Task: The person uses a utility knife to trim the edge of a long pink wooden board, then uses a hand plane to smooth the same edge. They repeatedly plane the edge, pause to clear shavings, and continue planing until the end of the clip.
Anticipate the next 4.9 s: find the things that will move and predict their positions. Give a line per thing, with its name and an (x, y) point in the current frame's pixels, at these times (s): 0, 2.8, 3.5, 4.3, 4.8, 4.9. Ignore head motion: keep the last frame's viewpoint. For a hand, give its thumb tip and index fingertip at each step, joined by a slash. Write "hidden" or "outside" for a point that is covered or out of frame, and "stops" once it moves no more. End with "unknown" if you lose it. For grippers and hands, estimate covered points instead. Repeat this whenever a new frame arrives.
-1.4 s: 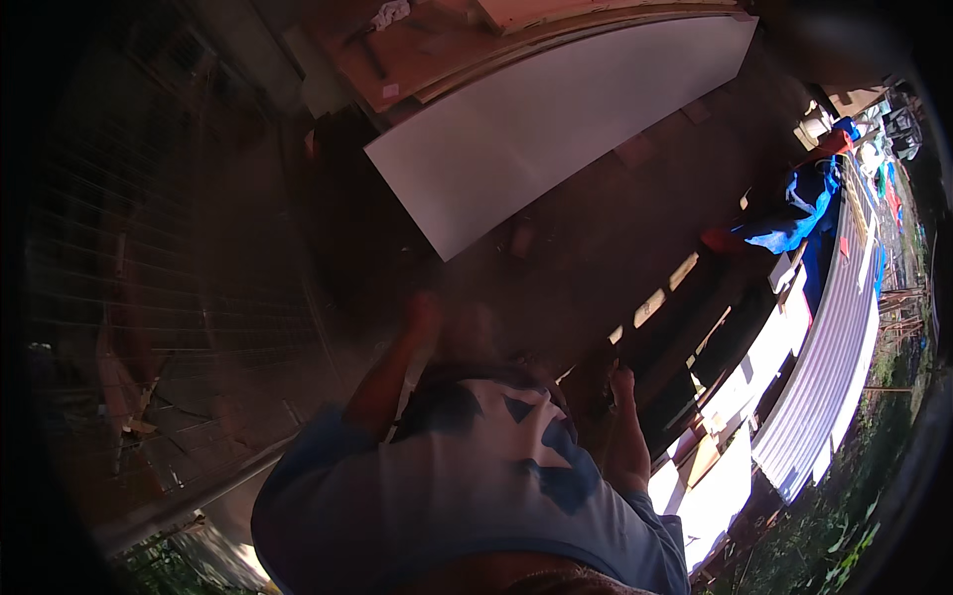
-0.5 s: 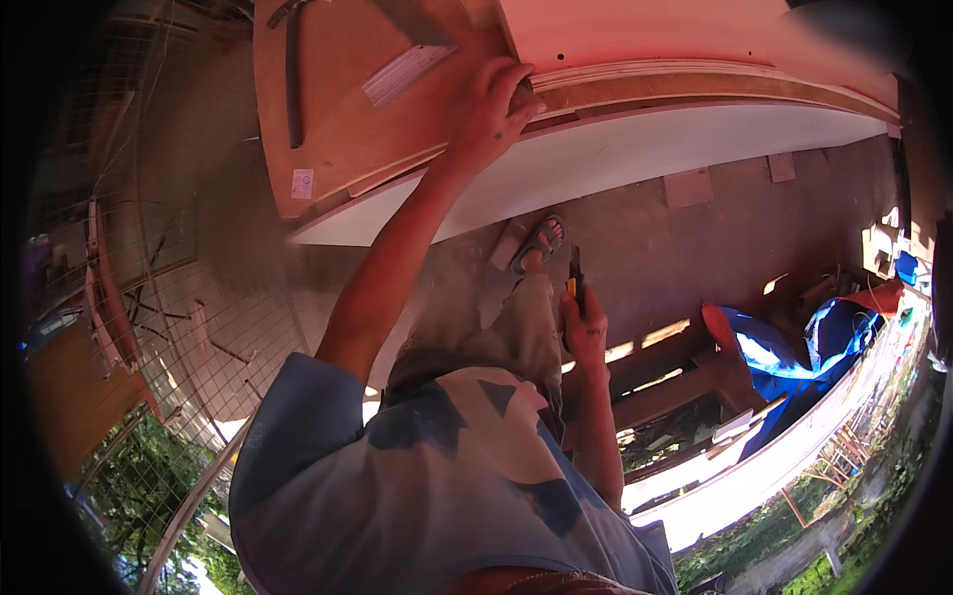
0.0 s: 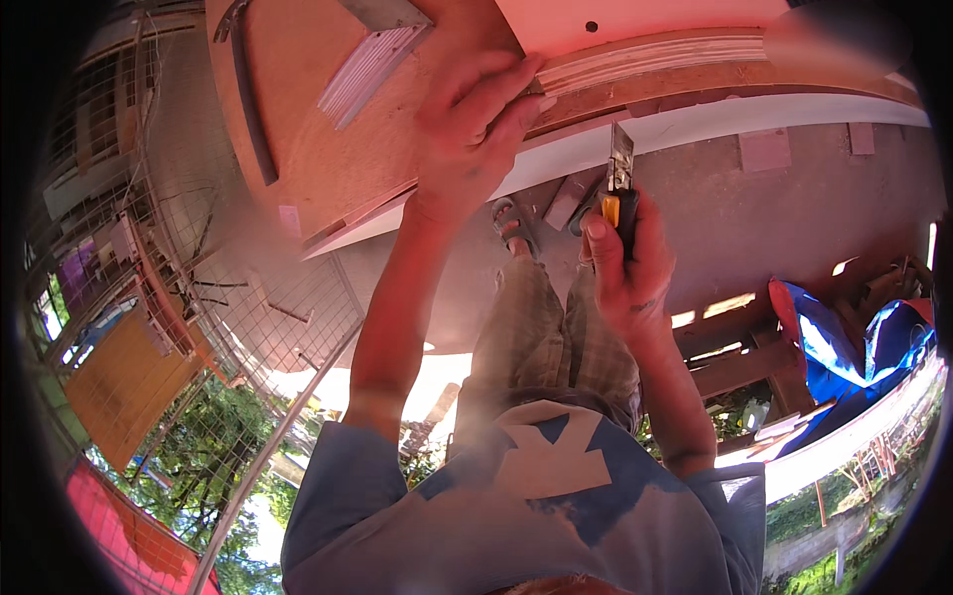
black and yellow utility knife: (619, 201) hidden (551, 490) (590, 208) (552, 144) (555, 136)
left hand: (536, 102)/(538, 66) (357, 461)/(340, 475) (350, 498)/(349, 509) (495, 64)/(507, 28) (507, 58)/(536, 36) (490, 8)/outside
right hand: (588, 225)/(604, 187) (702, 462)/(800, 476) (561, 551)/(628, 557) (569, 212)/(585, 187) (543, 175)/(568, 154) (548, 161)/(571, 145)

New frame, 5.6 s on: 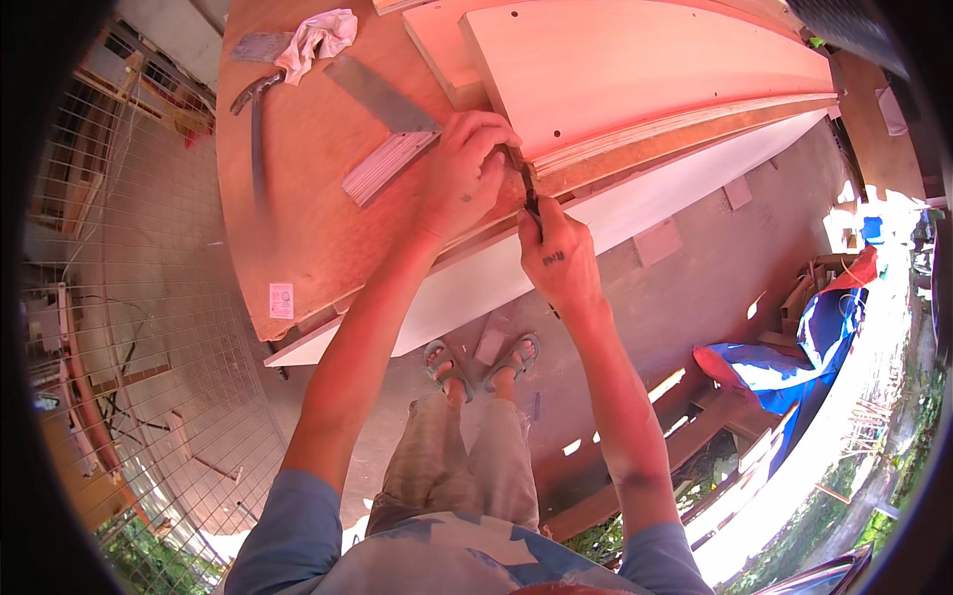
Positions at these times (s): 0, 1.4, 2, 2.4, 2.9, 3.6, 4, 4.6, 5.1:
left hand: (497, 157)/(513, 140) (506, 118)/(503, 104) (531, 159)/(549, 151) (521, 159)/(551, 157) (528, 165)/(550, 156) (536, 163)/(543, 156) stops
right hand: (528, 215)/(536, 211) (527, 209)/(546, 186) stops

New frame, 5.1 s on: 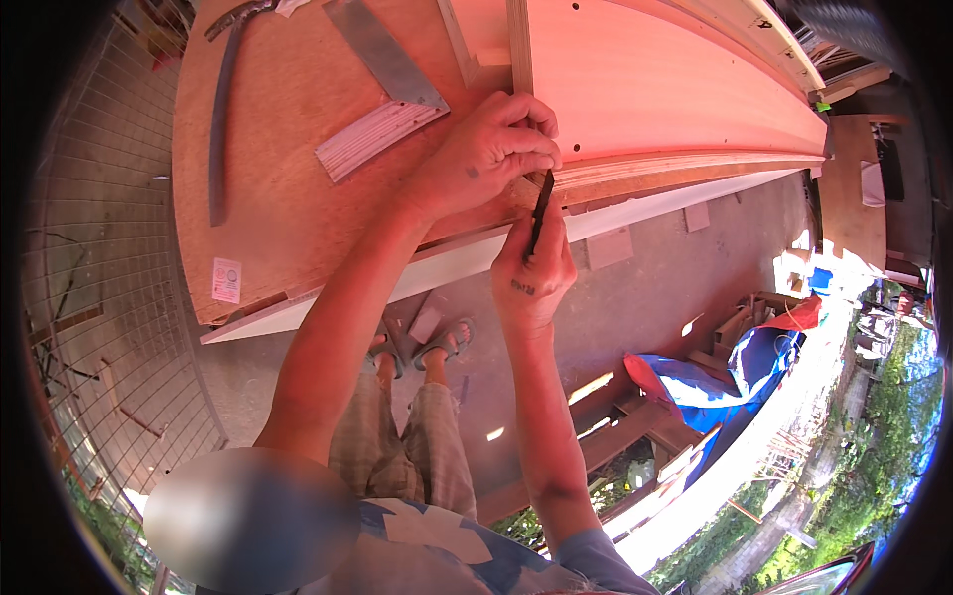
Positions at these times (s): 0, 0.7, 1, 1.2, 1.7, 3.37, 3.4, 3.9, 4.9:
black and yellow utility knife: (539, 213) (535, 215) (535, 212) (537, 216) (534, 217) (537, 237) stops
left hand: (547, 169)/(552, 162) (543, 171)/(545, 164) (541, 166)/(545, 162) (545, 168)/(550, 162) (542, 172)/(547, 164) (507, 153)/(502, 145) (506, 151)/(499, 142) (539, 205)/(537, 188) (536, 205)/(536, 197)
right hand: (528, 213)/(549, 189) (522, 217)/(545, 188) (524, 215)/(546, 187) (525, 214)/(550, 189) (524, 216)/(547, 191) (526, 235)/(549, 213) (525, 232)/(548, 211) (516, 221)/(541, 196) (518, 220)/(538, 195)

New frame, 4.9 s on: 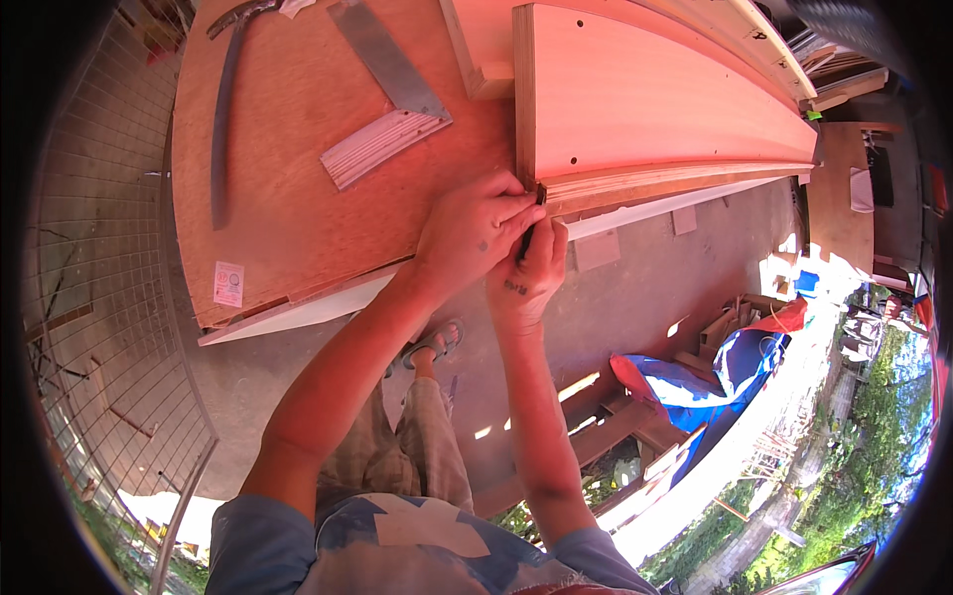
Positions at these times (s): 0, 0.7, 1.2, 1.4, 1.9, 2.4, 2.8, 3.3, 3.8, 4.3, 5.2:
black and yellow utility knife: (527, 238) (526, 237) (527, 271) (502, 322) (454, 351) (492, 401) (480, 335) (503, 219) (505, 204) stops
left hand: (532, 213)/(532, 205) (529, 211)/(529, 203) (521, 187)/(515, 178) (531, 189)/(519, 177) (504, 274)/(495, 264) (506, 210)/(503, 152) (456, 255)/(468, 247) (501, 207)/(488, 182) (505, 194)/(505, 162) (499, 203)/(504, 166) (498, 209)/(507, 174)
right hand: (514, 227)/(534, 204) (516, 227)/(530, 205) (515, 269)/(527, 248) (490, 317)/(503, 303) (448, 355)/(461, 342) (490, 397)/(497, 389) (473, 341)/(485, 327) (498, 237)/(511, 230) (499, 221)/(511, 207) (494, 226)/(506, 211) (495, 226)/(506, 213)

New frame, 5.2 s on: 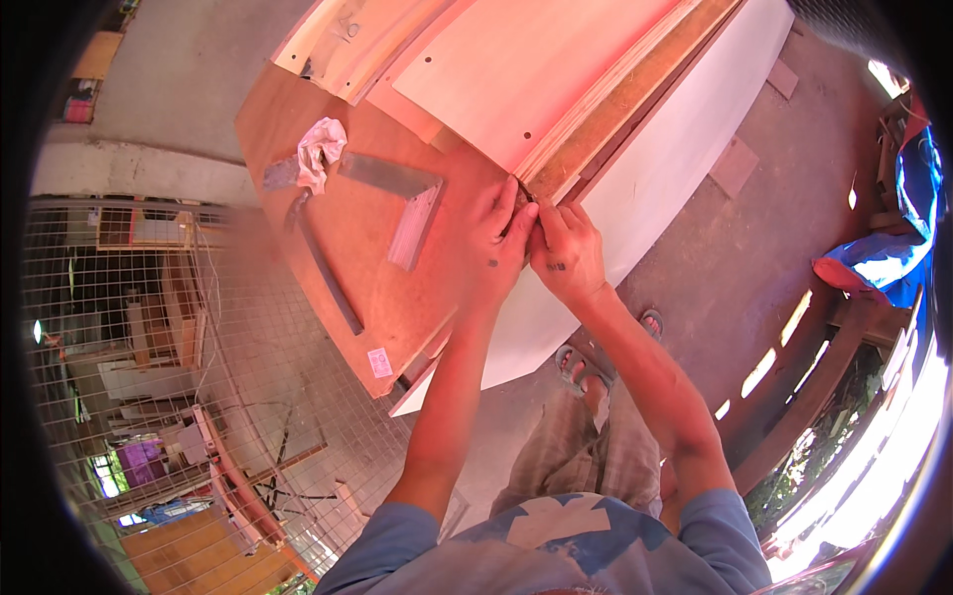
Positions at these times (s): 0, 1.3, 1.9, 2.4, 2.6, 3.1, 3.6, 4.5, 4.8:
black and yellow utility knife: (532, 204) (526, 199) (525, 198) (629, 249) (672, 354) hidden hidden (764, 253) (721, 267)
left hand: (530, 209)/(514, 180) (528, 205)/(510, 176) (525, 205)/(511, 176) (521, 194)/(500, 168) (546, 199)/(533, 177) (493, 189)/(487, 182) (544, 176)/(521, 144) (543, 176)/(525, 175) (529, 193)/(524, 195)
right hand: (540, 222)/(537, 207) (539, 222)/(538, 211) (537, 223)/(537, 201) (615, 257)/(627, 244) (666, 362)/(671, 358) (713, 469)/(717, 467) (726, 419)/(729, 417) (756, 266)/(763, 266) (710, 277)/(709, 270)

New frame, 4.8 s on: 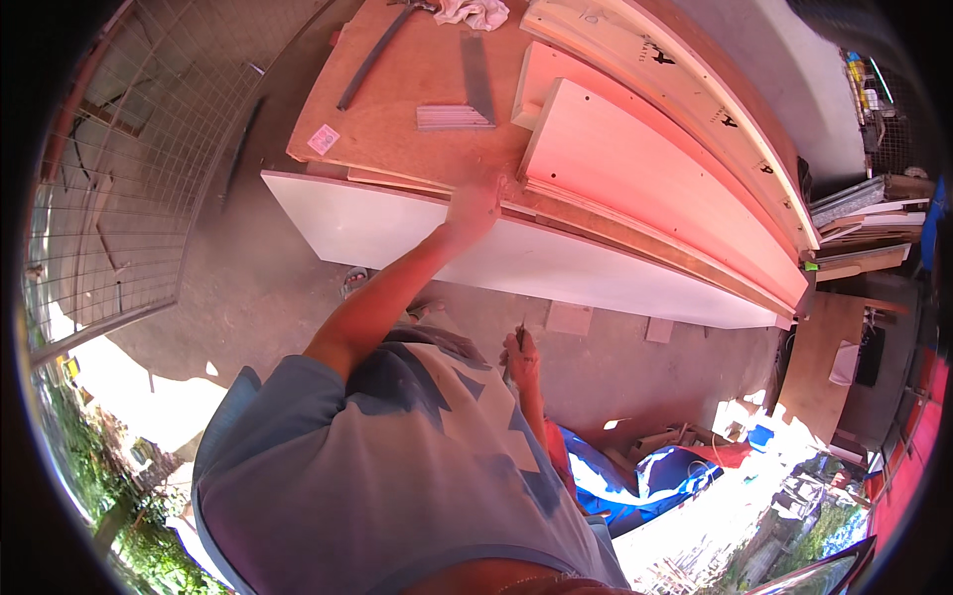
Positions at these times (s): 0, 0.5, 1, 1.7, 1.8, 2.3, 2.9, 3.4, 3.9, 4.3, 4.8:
black and yellow utility knife: (520, 338) (513, 215) (505, 219) (507, 215) (507, 215) (512, 220) (487, 386) (504, 413) (489, 412) (476, 411) (460, 409)
left hand: (504, 185)/(501, 182) (514, 197)/(518, 188) (515, 199)/(522, 186) (516, 198)/(522, 190) (517, 199)/(523, 189) (509, 191)/(509, 193) (642, 206)/(641, 209) (501, 129)/(501, 127) (654, 194)/(666, 206) (573, 141)/(578, 167) (536, 176)/(560, 164)
right hand: (509, 334)/(511, 331) (505, 205)/(514, 198) (507, 200)/(505, 206) (507, 205)/(515, 198) (508, 205)/(517, 196) (502, 222)/(514, 207) (481, 380)/(481, 382) (493, 411)/(497, 407) (484, 432)/(483, 428) (466, 437)/(464, 438) (456, 401)/(456, 401)

